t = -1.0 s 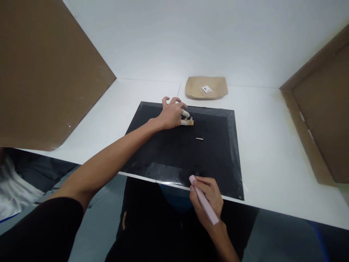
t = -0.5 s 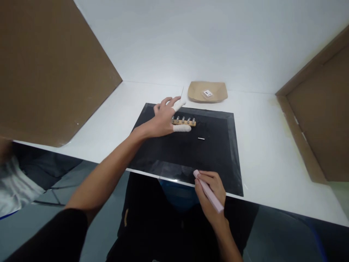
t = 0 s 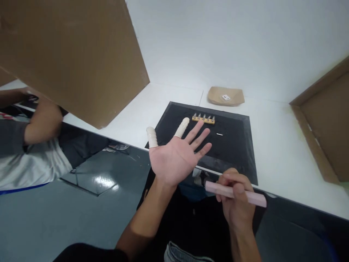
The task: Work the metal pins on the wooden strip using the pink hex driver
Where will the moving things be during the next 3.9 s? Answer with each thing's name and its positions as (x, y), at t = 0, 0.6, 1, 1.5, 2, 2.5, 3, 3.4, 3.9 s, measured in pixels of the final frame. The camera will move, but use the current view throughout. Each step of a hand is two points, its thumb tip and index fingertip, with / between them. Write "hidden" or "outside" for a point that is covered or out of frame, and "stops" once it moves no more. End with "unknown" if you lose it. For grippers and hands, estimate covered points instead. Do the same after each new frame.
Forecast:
pink hex driver: (236, 194) outside (197, 258) (200, 226) (194, 212) (262, 178) (236, 118) (234, 119) (233, 120)
left hand: (154, 126)/(193, 115) (140, 142)/(196, 124) (139, 143)/(191, 122) (139, 137)/(186, 123) (138, 139)/(173, 126) (147, 125)/(166, 118) (192, 123)/(193, 114) (194, 121)/(195, 118) (194, 120)/(195, 117)
right hand: (234, 182)/(224, 179) (208, 242)/(191, 203) (179, 231)/(175, 201) (183, 215)/(185, 212) (176, 202)/(172, 181) (258, 156)/(246, 160) (232, 109)/(230, 117) (223, 116)/(225, 121) (218, 119)/(222, 120)

